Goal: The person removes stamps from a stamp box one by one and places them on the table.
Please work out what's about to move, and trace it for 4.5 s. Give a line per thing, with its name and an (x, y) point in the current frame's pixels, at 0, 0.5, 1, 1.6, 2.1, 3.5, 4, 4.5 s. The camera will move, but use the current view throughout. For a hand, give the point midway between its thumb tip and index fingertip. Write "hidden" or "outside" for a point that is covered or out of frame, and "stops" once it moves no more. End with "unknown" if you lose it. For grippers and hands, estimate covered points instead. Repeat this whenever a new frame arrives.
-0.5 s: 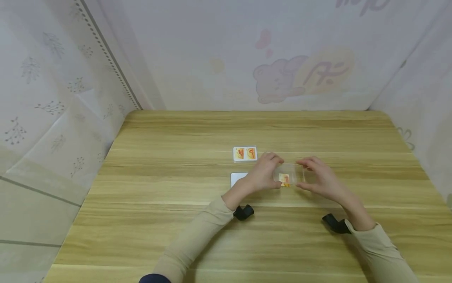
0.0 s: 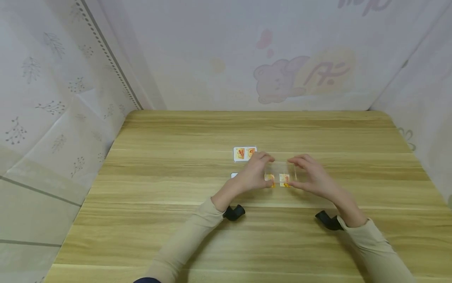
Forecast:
clear plastic lid: (281, 173) (272, 172) (263, 173) (252, 176) (246, 178) stops
left hand: (269, 173) (259, 172) (250, 173) (239, 176) (234, 180) stops
right hand: (284, 174) (275, 173) (265, 172) (255, 176) (249, 180) stops

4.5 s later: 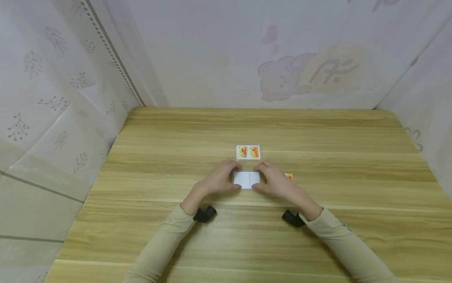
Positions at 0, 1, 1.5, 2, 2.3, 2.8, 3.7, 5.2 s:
clear plastic lid: (248, 153) (248, 153) (248, 153) (248, 153) (248, 152) (248, 152) (248, 151) (267, 149)
left hand: (235, 178) (230, 151) stops
right hand: (248, 180) (251, 154) (249, 150) (248, 150) (247, 151) (247, 152) (247, 151) (267, 149)

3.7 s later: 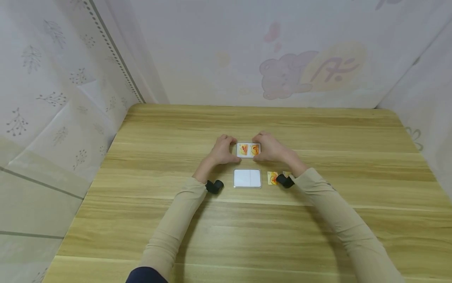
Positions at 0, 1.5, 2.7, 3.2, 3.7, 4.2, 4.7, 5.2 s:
clear plastic lid: (249, 149) (268, 148) (281, 151) (288, 151) (295, 152) (302, 152) (309, 153) (311, 154)
right hand: (248, 150) (268, 148) (283, 150) (289, 151) (296, 153) (304, 152) (311, 154) (312, 154)

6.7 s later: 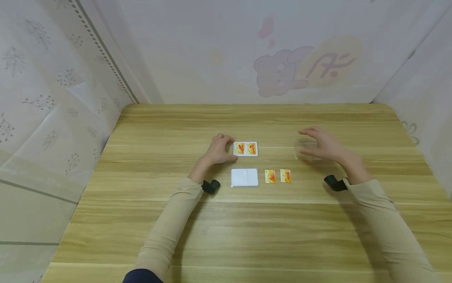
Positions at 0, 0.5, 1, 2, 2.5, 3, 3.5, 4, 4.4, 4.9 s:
right hand: (296, 142) (285, 139) (275, 139) (253, 140) (247, 142) stops

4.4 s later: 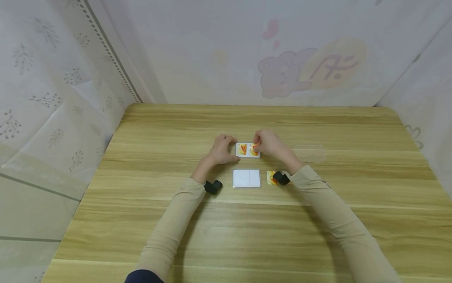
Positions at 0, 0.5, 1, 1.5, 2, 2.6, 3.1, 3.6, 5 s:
yellow and orange stamp: (254, 149) (254, 149) (254, 149) (255, 149) (258, 149) (262, 149) (266, 149) (273, 147) (285, 150)
right hand: (250, 148) (251, 146) (251, 146) (252, 144) (255, 144) (259, 144) (264, 144) (271, 142) (283, 144)

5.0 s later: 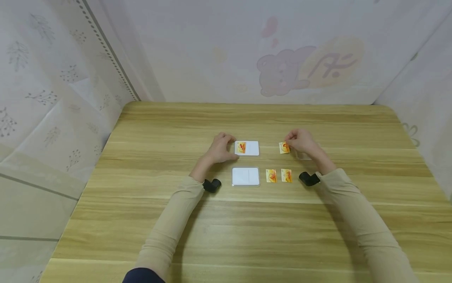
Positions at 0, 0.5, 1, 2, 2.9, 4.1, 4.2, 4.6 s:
right hand: (282, 142) (282, 144) (282, 145) (275, 140) (258, 139) (242, 141) (241, 142) (238, 142)

